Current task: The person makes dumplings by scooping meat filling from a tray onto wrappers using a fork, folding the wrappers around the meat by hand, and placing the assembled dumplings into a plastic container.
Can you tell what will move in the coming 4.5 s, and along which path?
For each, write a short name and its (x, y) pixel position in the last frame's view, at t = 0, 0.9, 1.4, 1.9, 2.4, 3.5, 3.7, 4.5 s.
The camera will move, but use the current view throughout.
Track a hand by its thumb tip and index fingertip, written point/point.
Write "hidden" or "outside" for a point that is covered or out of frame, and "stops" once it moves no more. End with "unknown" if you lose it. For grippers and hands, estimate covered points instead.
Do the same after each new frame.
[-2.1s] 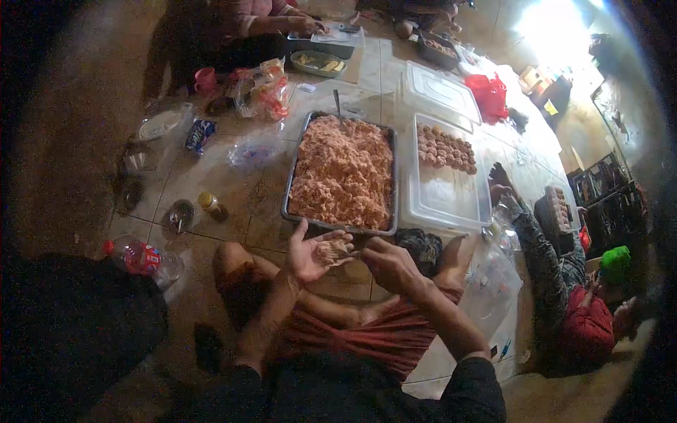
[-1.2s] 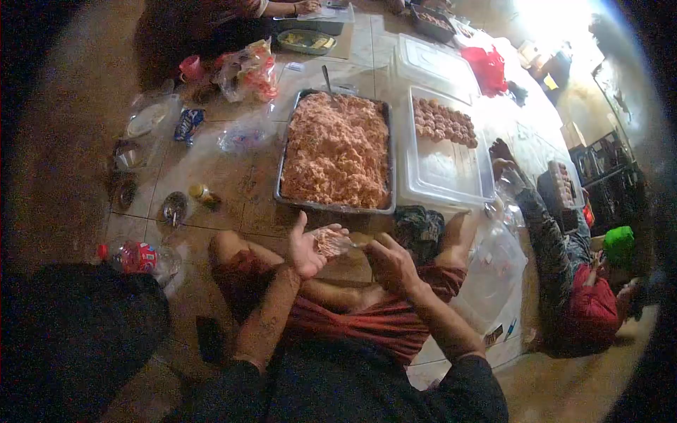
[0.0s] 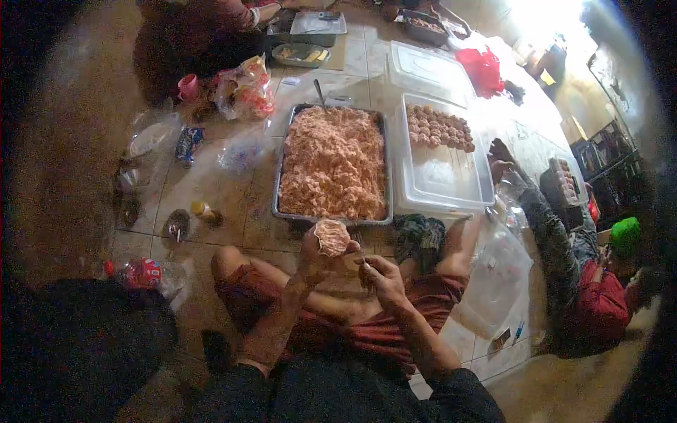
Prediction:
metal fork: (364, 263) (366, 257) (358, 260) (346, 271) (359, 274) (369, 258) (357, 263) (363, 246)
meat dumpling in round wrapper: (331, 237) (318, 248) (322, 247) (318, 248) (317, 251) (326, 249) (329, 248) (317, 245)
left hand: (338, 242)/(340, 238) (345, 259)/(329, 246) (340, 255)/(334, 242) (342, 259)/(331, 242) (338, 260)/(328, 243) (346, 255)/(333, 249) (347, 253)/(335, 244) (340, 251)/(328, 239)
right hand: (364, 264)/(357, 264) (366, 267)/(360, 259) (358, 268)/(353, 260) (344, 283)/(337, 278) (359, 280)/(351, 278) (375, 270)/(377, 266) (364, 270)/(365, 267) (369, 255)/(368, 253)

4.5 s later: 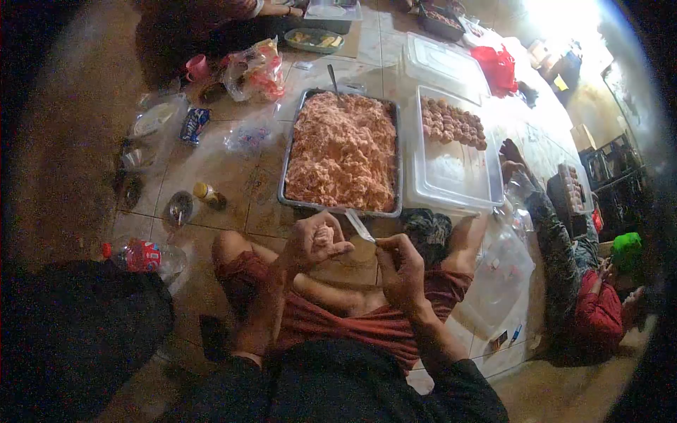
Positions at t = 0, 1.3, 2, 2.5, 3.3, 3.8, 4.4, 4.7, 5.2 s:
metal fork: (371, 239) (384, 217) (384, 217) (384, 217) (384, 217) (386, 179) (381, 181) (377, 183) (370, 217)
meat dumpling in round wrapper: (324, 235) (379, 199) (459, 142) stops
meat dumpling in round wrapper: hidden hidden hidden hidden (364, 249) (356, 254) (359, 245) (348, 244) (352, 202)
left hand: (347, 242)/(335, 230) (337, 198)/(351, 199) (322, 249)/(323, 264) (318, 253)/(313, 261) (363, 256)/(362, 251) (364, 251)/(360, 252) (360, 239)/(358, 233) (347, 236)/(354, 236) (296, 193)/(346, 184)
right hand: (377, 249)/(377, 246) (383, 205)/(383, 184) (456, 142)/(470, 126) (465, 152)/(476, 146) (399, 196)/(400, 190) (390, 194)/(385, 170) (376, 183)/(380, 179) (376, 184)/(376, 184) (375, 225)/(374, 220)

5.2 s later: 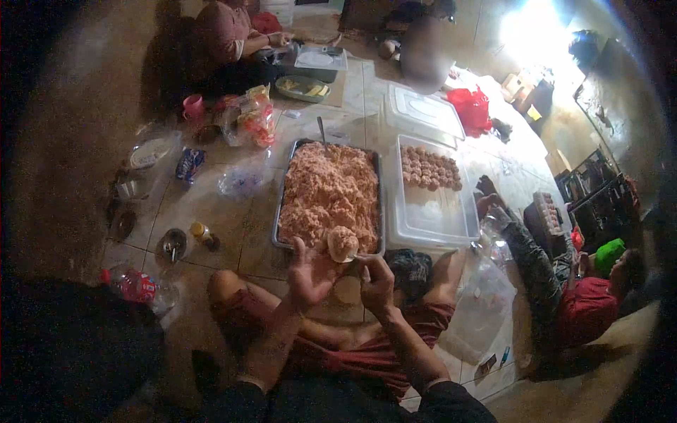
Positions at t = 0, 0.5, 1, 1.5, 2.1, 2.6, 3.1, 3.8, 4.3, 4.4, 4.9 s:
metal fork: (358, 257) (342, 281) (346, 275) (351, 261) (354, 247) (357, 239) (381, 233) (349, 273) (350, 262) (363, 256) (361, 271)
meat dumpling in round wrapper: (342, 244) (322, 274) (324, 278) (331, 271) (330, 261) (333, 256) (327, 262) (328, 267) (328, 284) (328, 285) (314, 268)
left hand: (292, 236)/(335, 228) (291, 246)/(333, 254) (301, 249)/(334, 254) (331, 265)/(339, 263) (307, 233)/(344, 244) (309, 230)/(333, 234) (295, 228)/(337, 236) (290, 242)/(337, 248) (293, 249)/(339, 247) (294, 249)/(343, 252) (283, 246)/(320, 245)
right hand: (362, 265)/(361, 260) (355, 299)/(346, 284) (362, 283)/(361, 277) (356, 269)/(358, 263) (366, 262)/(366, 251) (365, 256)/(366, 247) (385, 241)/(385, 235) (364, 285)/(359, 277) (360, 270)/(362, 269) (369, 265)/(370, 263) (369, 279)/(368, 270)

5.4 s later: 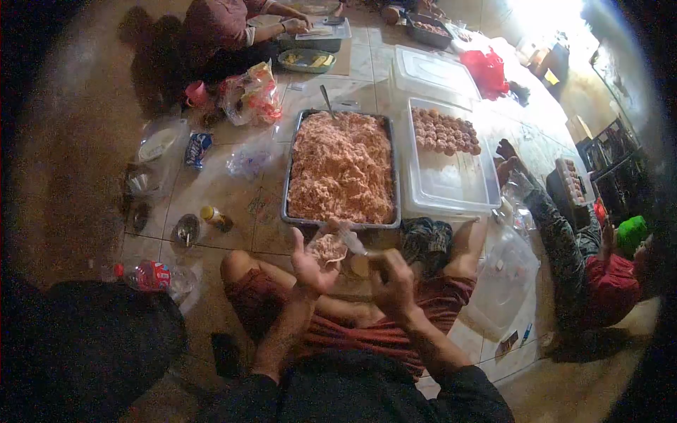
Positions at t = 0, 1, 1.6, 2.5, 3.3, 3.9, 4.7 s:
metal fork: (364, 252) (355, 252) (359, 256) (371, 249) (371, 251) (361, 266) (371, 271)
meat dumpling in round wrapper: (328, 249) (333, 264) (330, 265) (346, 273) (336, 252) (332, 255) (328, 251)
left hand: (295, 229)/(336, 223) (299, 232)/(350, 230) (308, 228)/(354, 250) (331, 252)/(358, 245) (357, 261)/(348, 252) (357, 258)/(341, 251) (338, 264)/(344, 245)
right hand: (375, 265)/(373, 257) (366, 260)/(366, 252) (376, 259)/(374, 255) (358, 265)/(353, 256) (384, 264)/(379, 253) (367, 277)/(361, 264) (371, 280)/(366, 274)

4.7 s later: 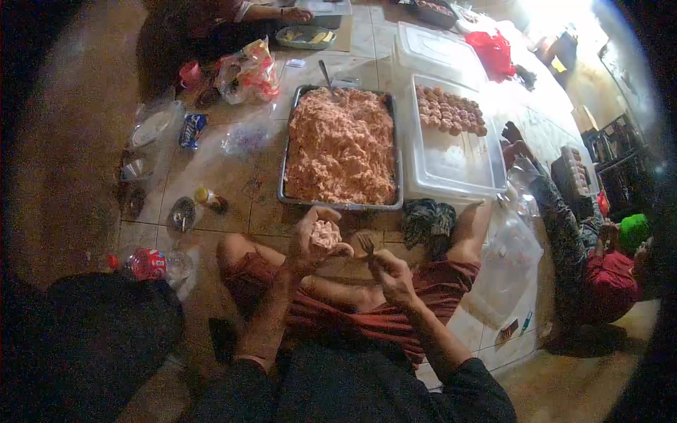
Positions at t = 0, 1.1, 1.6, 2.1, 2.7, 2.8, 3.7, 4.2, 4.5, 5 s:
metal fork: (371, 255) (361, 252) (369, 256) (371, 250) (368, 201) (371, 199) (347, 249) (359, 240) stops
meat dumpling in round wrapper: (326, 235) (328, 240) (331, 244) (329, 245) (313, 254) (312, 253) (316, 241) (319, 237) (311, 242) (316, 244)
left hand: (337, 249)/(343, 228) (350, 254)/(335, 231) (349, 247)/(335, 241) (353, 255)/(337, 247) (336, 261)/(322, 253) (336, 265)/(325, 253) (341, 240)/(329, 238) (339, 243)/(330, 235) stops
right hand: (372, 264)/(367, 258) (375, 262)/(369, 249) (371, 262)/(375, 258) (377, 260)/(379, 253) (377, 204)/(374, 197) (382, 202)/(383, 197) (360, 253)/(365, 251) (363, 250)/(371, 249) (368, 248)/(375, 247) (364, 251)/(371, 251)

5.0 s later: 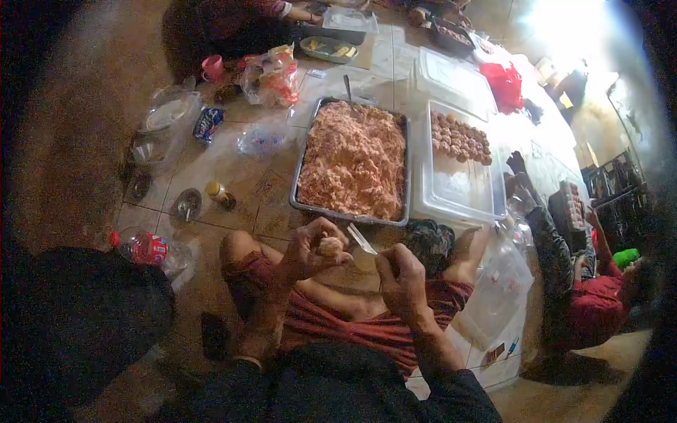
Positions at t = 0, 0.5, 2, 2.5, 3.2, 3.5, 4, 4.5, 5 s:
metal fork: (373, 252) (383, 212) (401, 229) (401, 229) (401, 229) (401, 229) (391, 216) (392, 228) (346, 260)
meat dumpling in round wrapper: (330, 247) (335, 248) (474, 170) (473, 164) stops
left hand: (347, 253)/(340, 241) (357, 266)/(347, 250) (309, 238)/(316, 244) (321, 233)/(326, 237) (307, 235)/(320, 245) (329, 249)/(324, 255) (318, 232)/(355, 237) (308, 241)/(355, 216) (352, 252)/(357, 208)
right hand: (374, 259)/(380, 260) (391, 222)/(391, 211) (469, 174)/(482, 175) (465, 167)/(477, 167) (472, 175)/(478, 176) (433, 204)/(438, 206) (401, 225)/(400, 216) (401, 238)/(401, 241) (365, 270)/(359, 262)

